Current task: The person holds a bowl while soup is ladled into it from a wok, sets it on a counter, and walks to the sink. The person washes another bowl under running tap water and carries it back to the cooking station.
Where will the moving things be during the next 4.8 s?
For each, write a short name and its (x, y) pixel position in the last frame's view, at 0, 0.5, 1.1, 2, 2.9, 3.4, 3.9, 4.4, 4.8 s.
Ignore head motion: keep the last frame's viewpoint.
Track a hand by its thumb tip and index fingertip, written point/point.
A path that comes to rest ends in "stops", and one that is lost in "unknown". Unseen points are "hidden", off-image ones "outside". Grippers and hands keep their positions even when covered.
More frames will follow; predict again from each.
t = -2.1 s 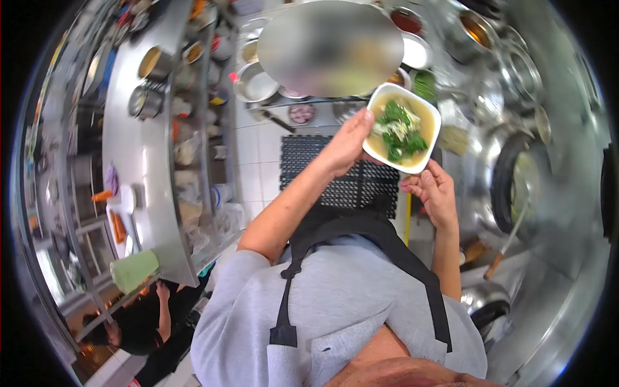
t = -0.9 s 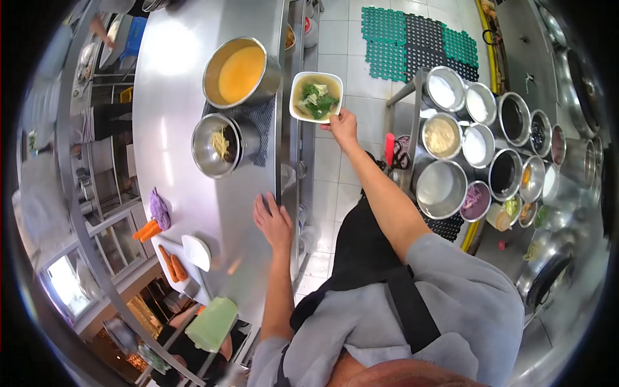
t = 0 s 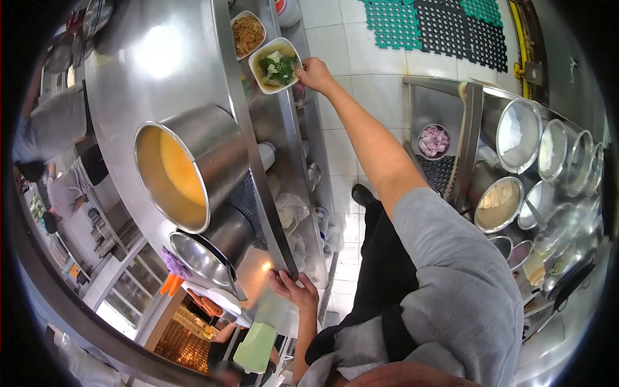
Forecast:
white square bowl: (276, 66) (262, 60) (257, 53) hidden hidden hidden hidden hidden hidden
white square bowl: (224, 299) (224, 299) (224, 299) (224, 299) (249, 349) (533, 322) (566, 293) (587, 273) (586, 270)
long metal ladle: (559, 290) (559, 290) (559, 290) (559, 290) (559, 290) (559, 290) (554, 298) (560, 306) (567, 287)
left hand: (298, 275)/(280, 270) (298, 275)/(279, 271) (299, 275)/(281, 270) (261, 306)/(262, 303) (270, 367)/(255, 354) (521, 345)/(530, 331) (564, 303)/(568, 293) (585, 281)/(588, 274) (584, 279)/(587, 272)
right hand: (297, 70)/(298, 73) (276, 59)/(280, 64) (258, 49)/(265, 52) (317, 150)/(317, 140) (518, 330)/(522, 325) (544, 326)/(547, 327) (539, 322)/(541, 320) (550, 326)/(551, 323) (557, 313)/(558, 309)

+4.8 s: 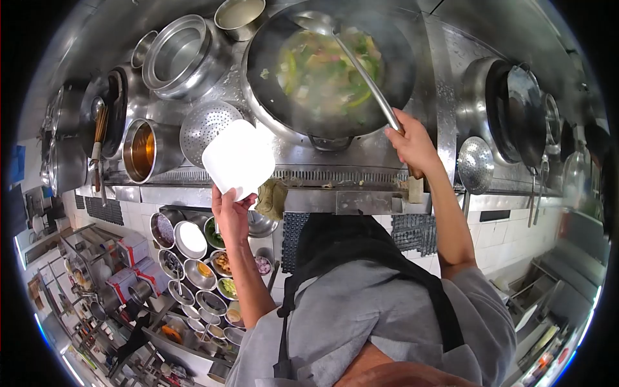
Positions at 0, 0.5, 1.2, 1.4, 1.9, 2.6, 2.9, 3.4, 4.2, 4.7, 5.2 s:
long metal ladle: (363, 74) (364, 120) (409, 107) (393, 124) (391, 125) (375, 131) (383, 126) (386, 129) (361, 111) (371, 105) (361, 103)
left hand: (231, 190)/(228, 176) (232, 183)/(231, 170) (228, 178)/(227, 166) (229, 176)/(228, 164) (231, 178)/(230, 165) (235, 179)/(234, 166) (234, 179)/(233, 166) (231, 181)/(230, 170) (228, 179)/(228, 167) (230, 174)/(229, 163) (226, 182)/(225, 169)
right hand: (388, 132)/(386, 119) (379, 159)/(370, 152) (410, 173)/(417, 154) (398, 179)/(395, 167) (395, 175)/(398, 154) (417, 186)/(398, 180) (418, 188)/(405, 178) (426, 201)/(416, 185) (392, 164)/(378, 157) (399, 173)/(395, 155) (380, 163)/(376, 150)

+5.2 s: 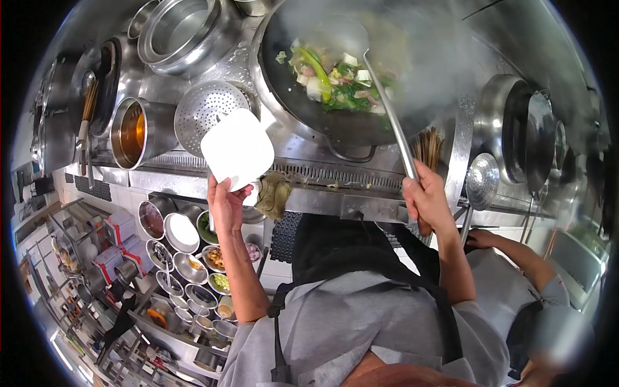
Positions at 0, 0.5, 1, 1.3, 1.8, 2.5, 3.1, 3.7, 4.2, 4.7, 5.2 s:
long metal ladle: (388, 106) (434, 98) (421, 130) (400, 144) (411, 137) (447, 123) (388, 128) (388, 139) (395, 140) (420, 135) (448, 109)
right hand: (405, 182)/(400, 165) (439, 175)/(447, 148) (430, 207)/(423, 198) (434, 219)/(417, 206) (442, 225)/(435, 203) (445, 165)/(452, 144) (420, 199)/(403, 188) (438, 208)/(415, 200) (437, 220)/(420, 204) (446, 218)/(435, 198) (453, 190)/(458, 163)

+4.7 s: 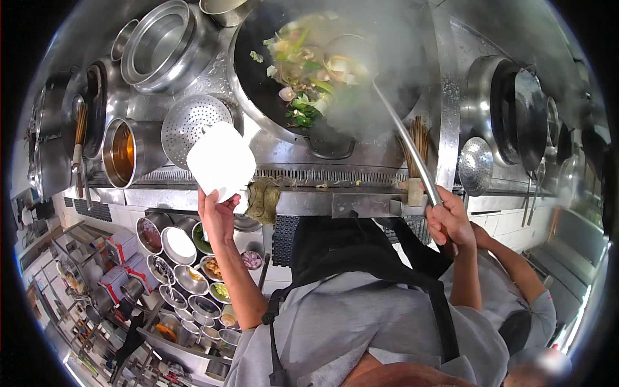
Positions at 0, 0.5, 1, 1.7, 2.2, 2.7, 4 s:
long metal ladle: (399, 125) (426, 94) (363, 91) (361, 110) (396, 115) (374, 129) (387, 123)
right hand: (435, 207)/(421, 188) (440, 177)/(443, 149) (385, 155)/(375, 141) (393, 188)/(387, 165) (408, 195)/(406, 170) (410, 200)/(394, 187) (427, 196)/(406, 181)

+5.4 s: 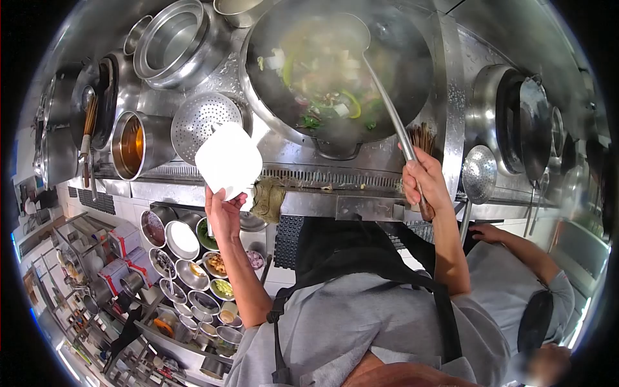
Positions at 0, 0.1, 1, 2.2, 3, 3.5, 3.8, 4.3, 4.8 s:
white square bowl: (228, 162) (230, 160) (230, 159) (232, 145) (225, 115) (243, 77) (245, 81) (285, 71) (290, 75)
long metal ladle: (389, 103) (388, 99) (370, 111) (357, 127) (369, 133) (396, 126) (405, 126) (376, 124) (394, 114)
left hand: (222, 190)/(219, 175) (221, 189)/(218, 174) (222, 187)/(220, 174) (222, 176)/(221, 163) (213, 145)/(210, 135) (224, 107)/(224, 97) (226, 108)/(224, 99) (265, 92)/(264, 84) (267, 96)/(267, 87)
right hand: (409, 162)/(400, 147) (407, 167)/(402, 147) (393, 185)/(385, 165) (405, 196)/(384, 186) (420, 196)/(394, 186) (447, 201)/(420, 190) (453, 212)/(427, 196) (437, 223)/(411, 201) (437, 217)/(418, 188)

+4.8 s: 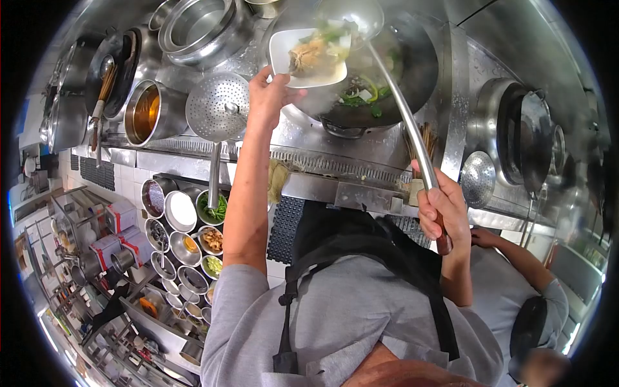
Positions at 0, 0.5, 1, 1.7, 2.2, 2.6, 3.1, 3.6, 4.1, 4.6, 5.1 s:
white square bowl: (309, 58) (257, 67) (220, 117) (227, 116) (252, 97) (258, 92) (254, 97) (248, 102) (249, 118) (253, 124) (303, 85)
long metal ladle: (398, 93) (406, 109) (378, 110) (373, 120) (385, 123) (402, 109) (395, 113) (417, 140) (389, 136) (386, 144) (411, 126)
left hand: (286, 73)/(287, 67) (235, 89)/(237, 82) (205, 146)/(206, 135) (213, 144)/(214, 133) (232, 123)/(236, 112) (238, 119)/(240, 109) (235, 124)/(238, 113) (230, 130)/(232, 119) (232, 147)/(234, 135) (237, 153)/(240, 142) (283, 108)/(284, 97)
right hand: (434, 188)/(416, 164) (420, 187)/(419, 163) (401, 186)/(401, 162) (423, 185)/(400, 175) (426, 192)/(406, 179) (420, 186)/(415, 168) (416, 190)/(413, 164) (441, 226)/(440, 197) (406, 214)/(400, 195) (432, 209)/(409, 199) (464, 226)/(437, 206)

